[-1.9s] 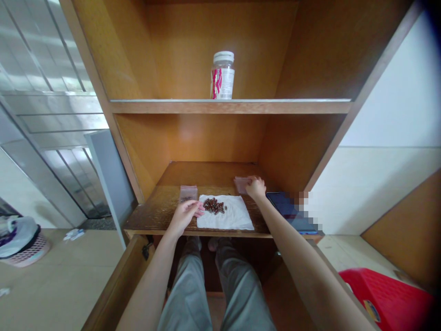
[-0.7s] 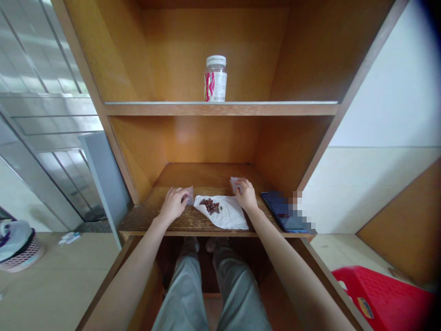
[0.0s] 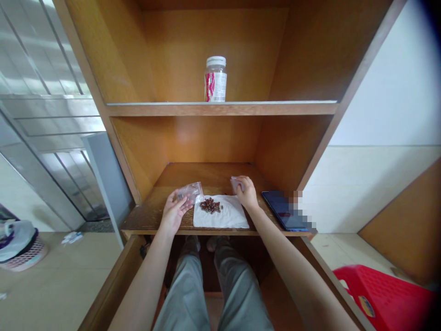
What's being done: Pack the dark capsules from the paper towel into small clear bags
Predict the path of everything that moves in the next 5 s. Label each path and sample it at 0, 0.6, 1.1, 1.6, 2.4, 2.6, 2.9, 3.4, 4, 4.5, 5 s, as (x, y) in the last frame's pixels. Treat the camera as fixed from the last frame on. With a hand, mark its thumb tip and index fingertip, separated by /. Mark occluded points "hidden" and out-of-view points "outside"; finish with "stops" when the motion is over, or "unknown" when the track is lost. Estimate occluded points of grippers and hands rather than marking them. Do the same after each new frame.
left hand: (187, 199)/(180, 191) (188, 201)/(182, 190) (191, 203)/(181, 190) (192, 203)/(188, 205) (191, 204)/(191, 204) (190, 202)/(189, 204) (189, 201)/(189, 203) (187, 200)/(187, 200) (191, 208)/(189, 190) stops
right hand: (240, 185)/(235, 181) (207, 195)/(203, 197) (206, 196)/(204, 198) (194, 201)/(194, 203) (194, 203)/(194, 204) (196, 200)/(195, 199) (200, 196)/(199, 194) (200, 195)/(198, 196) (200, 191)/(199, 191) (204, 194)/(202, 194) (227, 189)/(221, 185)

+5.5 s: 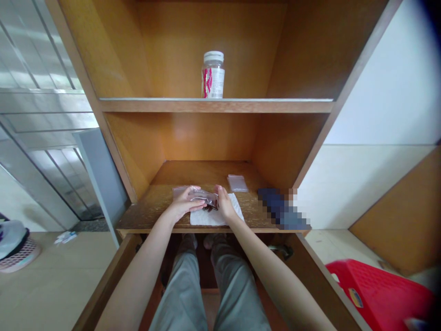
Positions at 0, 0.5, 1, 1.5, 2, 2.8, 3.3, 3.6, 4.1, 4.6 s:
small clear zip bag: (201, 197) (197, 197) (196, 196) (201, 202) (202, 201) (198, 206) (198, 206) (197, 206) (197, 208) (198, 210)
left hand: (203, 203)/(200, 190) (196, 203)/(193, 191) (195, 207)/(191, 188) (198, 210)/(197, 197) (200, 214)/(201, 202) (190, 198)/(194, 199) (191, 200)/(191, 203) (192, 201)/(193, 204) (195, 204)/(195, 205) (198, 207)/(197, 207)
right hand: (221, 187)/(214, 186) (220, 188)/(214, 188) (211, 195)/(210, 198) (210, 196)/(208, 194) (211, 195)/(208, 193) (207, 200)/(207, 204) (207, 199)/(206, 203) (207, 200)/(206, 205) (204, 202)/(203, 205) (202, 207)/(200, 209)

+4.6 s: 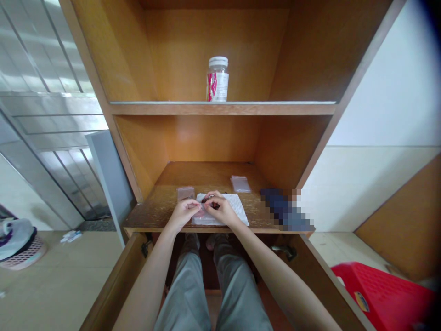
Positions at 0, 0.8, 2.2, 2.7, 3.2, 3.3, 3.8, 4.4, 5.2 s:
small clear zip bag: (203, 210) (203, 205) (239, 181) stops
left hand: (203, 207)/(202, 207) (198, 202)/(198, 202) (199, 201)/(200, 203) (199, 200)/(200, 203) (186, 200)/(186, 193) (188, 202)/(189, 194) (187, 191)/(185, 188) (188, 196)/(177, 185) (191, 199)/(191, 195)
right hand: (206, 207)/(204, 208) (211, 200)/(210, 196) (241, 180)/(241, 176) (244, 179)/(244, 171) (240, 189)/(235, 184) (240, 188)/(235, 184) (241, 188)/(236, 185) (233, 184)/(229, 181) (202, 190)/(200, 192)

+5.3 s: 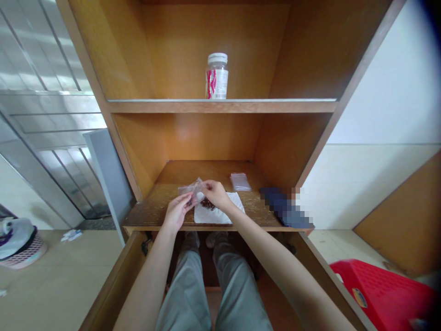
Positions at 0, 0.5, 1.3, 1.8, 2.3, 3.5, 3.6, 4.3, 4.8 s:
right hand: (202, 190)/(198, 190) (196, 199)/(190, 195) (197, 198)/(196, 196) (196, 194)/(196, 193) (199, 193)/(195, 193) (200, 189)/(198, 193) (200, 190)/(198, 193) (234, 187)/(228, 184) (232, 190)/(226, 186)

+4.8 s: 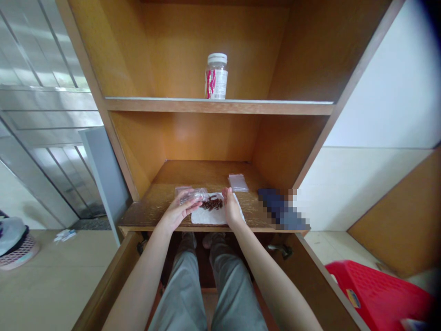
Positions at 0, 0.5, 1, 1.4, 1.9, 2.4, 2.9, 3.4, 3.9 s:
small clear zip bag: (194, 196) (205, 196) (197, 195) (198, 193) (201, 195) (203, 200) (199, 207) stops
left hand: (195, 201)/(194, 191) (210, 200)/(207, 191) (197, 201)/(195, 191) (197, 201)/(195, 188) (191, 194)/(195, 195) (192, 196)/(197, 196) (194, 198)/(196, 198) (192, 198)/(195, 200) (193, 199)/(194, 202)
right hand: (230, 190)/(224, 186) (230, 191)/(222, 186) (226, 192)/(218, 189) (213, 193)/(211, 195) (216, 190)/(216, 193) (215, 191)/(213, 193) (208, 196)/(208, 198) stops

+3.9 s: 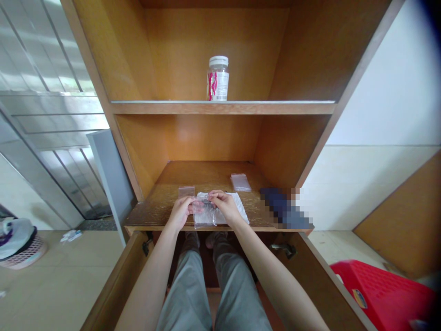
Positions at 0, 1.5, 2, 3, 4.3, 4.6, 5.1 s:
small clear zip bag: (203, 209) (205, 205) (239, 178) (239, 181) stops
small clear zip bag: (187, 191) (187, 191) (187, 191) (187, 192) (197, 195) (195, 193) (191, 194)
left hand: (196, 199)/(197, 201) (198, 198)/(201, 198) (196, 197)/(200, 196) (190, 200)/(193, 197) (189, 197)/(188, 192) (194, 199)/(195, 194) (192, 198)/(193, 196)
right hand: (210, 198)/(209, 199) (213, 203)/(211, 202) (240, 179)/(239, 176) (245, 182)/(243, 178) (207, 198)/(205, 196) (205, 190)/(202, 191) (197, 198)/(193, 197)

